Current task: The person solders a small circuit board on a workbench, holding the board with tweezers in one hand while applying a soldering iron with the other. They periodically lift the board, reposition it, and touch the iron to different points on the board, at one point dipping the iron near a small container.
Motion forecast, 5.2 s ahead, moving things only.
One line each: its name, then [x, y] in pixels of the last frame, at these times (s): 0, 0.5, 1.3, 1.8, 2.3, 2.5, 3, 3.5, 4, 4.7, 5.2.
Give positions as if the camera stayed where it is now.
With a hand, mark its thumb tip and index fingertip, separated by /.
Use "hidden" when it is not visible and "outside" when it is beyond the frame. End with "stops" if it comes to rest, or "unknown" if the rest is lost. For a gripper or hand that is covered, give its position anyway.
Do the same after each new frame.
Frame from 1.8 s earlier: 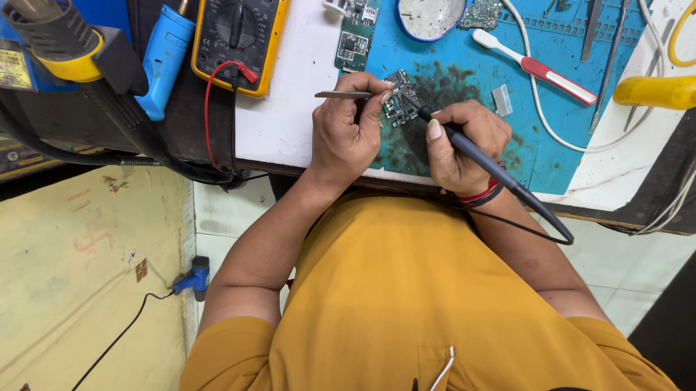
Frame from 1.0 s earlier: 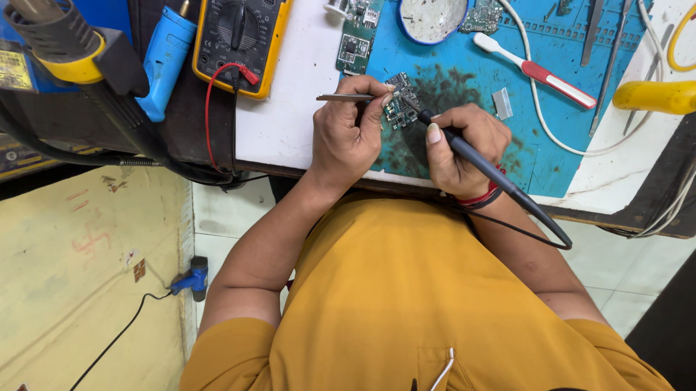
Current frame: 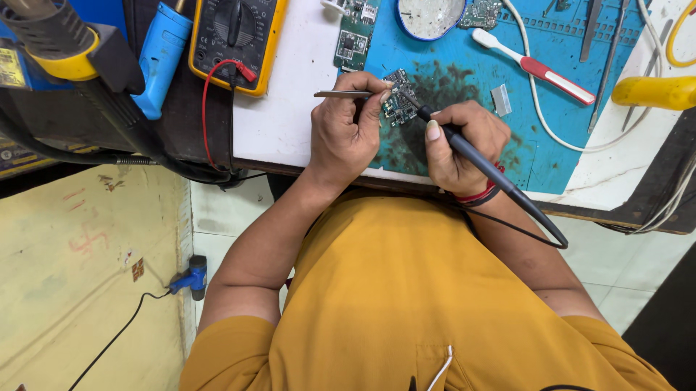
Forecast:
grey-handled soldering iron: [480, 162] [478, 163] [481, 165] [480, 163] [480, 162] [480, 162] [481, 163] [469, 150] [487, 165] [476, 172] [478, 173]
right hand: [433, 119]/[440, 118] [430, 119]/[439, 120] [431, 121]/[440, 122] [430, 119]/[438, 120] [431, 121]/[439, 121] [431, 120]/[439, 121] [430, 121]/[439, 121] [442, 111]/[449, 96] [439, 122]/[444, 119] [430, 132]/[437, 126] [429, 131]/[438, 126]

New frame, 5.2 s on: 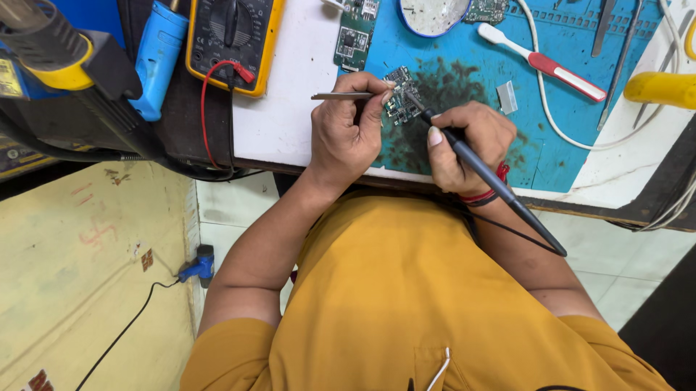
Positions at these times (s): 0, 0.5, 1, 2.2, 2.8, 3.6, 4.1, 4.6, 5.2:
grey-handled soldering iron: [482, 171] [481, 171] [484, 167] [496, 151] [493, 152] [492, 154] stops
right hand: [433, 127]/[442, 122] [433, 127]/[442, 122] [436, 122]/[445, 119] [444, 104]/[450, 110] [445, 102]/[450, 110] [444, 106]/[449, 112] [454, 109]/[458, 108] [446, 111]/[453, 115] [444, 110]/[452, 114]

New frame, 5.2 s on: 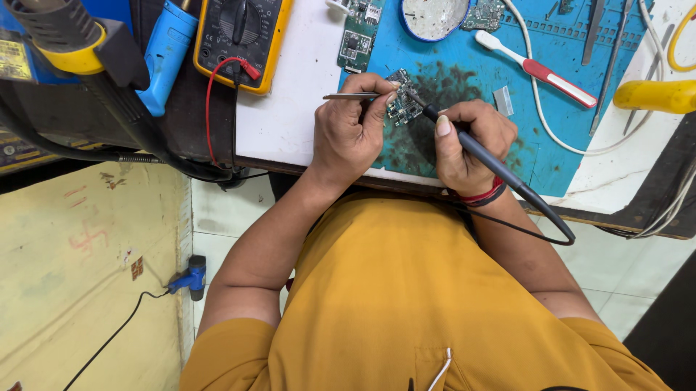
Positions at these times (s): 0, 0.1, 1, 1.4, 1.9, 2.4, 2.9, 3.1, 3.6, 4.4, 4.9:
grey-handled soldering iron: [490, 162] [490, 162] [491, 163] [490, 163] [489, 162] [489, 163] [489, 163] [488, 162] [493, 164] [470, 143] [468, 146]
metal tweezers: [360, 97] [360, 97] [360, 98] [359, 98] [360, 98] [360, 98] [360, 98] [360, 98] [359, 97] [362, 26] [365, 26]
left hand: [390, 93]/[387, 85] [390, 93]/[386, 85] [389, 93]/[386, 87] [390, 93]/[387, 87] [390, 94]/[386, 88] [390, 93]/[386, 87] [390, 94]/[385, 86] [390, 93]/[386, 87] [390, 94]/[384, 87] [399, 21]/[399, 13] [400, 23]/[401, 11]
right hand: [442, 115]/[450, 120] [441, 116]/[448, 119] [444, 117]/[451, 120] [440, 118]/[448, 120] [440, 117]/[448, 119] [442, 118]/[449, 120] [441, 117]/[448, 119] [441, 117]/[448, 121] [446, 118]/[453, 118] [443, 103]/[456, 94] [438, 108]/[450, 97]

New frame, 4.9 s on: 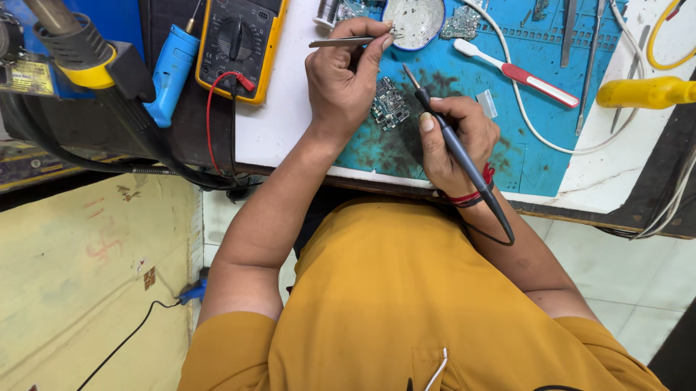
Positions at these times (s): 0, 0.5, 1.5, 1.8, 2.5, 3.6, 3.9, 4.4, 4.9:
grey-handled soldering iron: [458, 150] [459, 145] [460, 144] [461, 144] [458, 144] [487, 154] stops
metal tweezers: [355, 41] [345, 42] [357, 40] [356, 40] [349, 40] [343, 92] [348, 92] [338, 88] [342, 89]
left hand: [386, 36]/[386, 26] [381, 36]/[381, 27] [390, 36]/[388, 28] [389, 35]/[387, 32] [386, 34]/[384, 34] [377, 90]/[374, 88] [380, 90]/[378, 89] [373, 85]/[368, 84] [376, 86]/[373, 86]
right hand: [427, 114]/[439, 103] [429, 110]/[448, 98] [428, 106]/[449, 94] [427, 107]/[448, 95] [426, 107]/[447, 96] [438, 116]/[445, 118] [435, 116]/[442, 120] stops

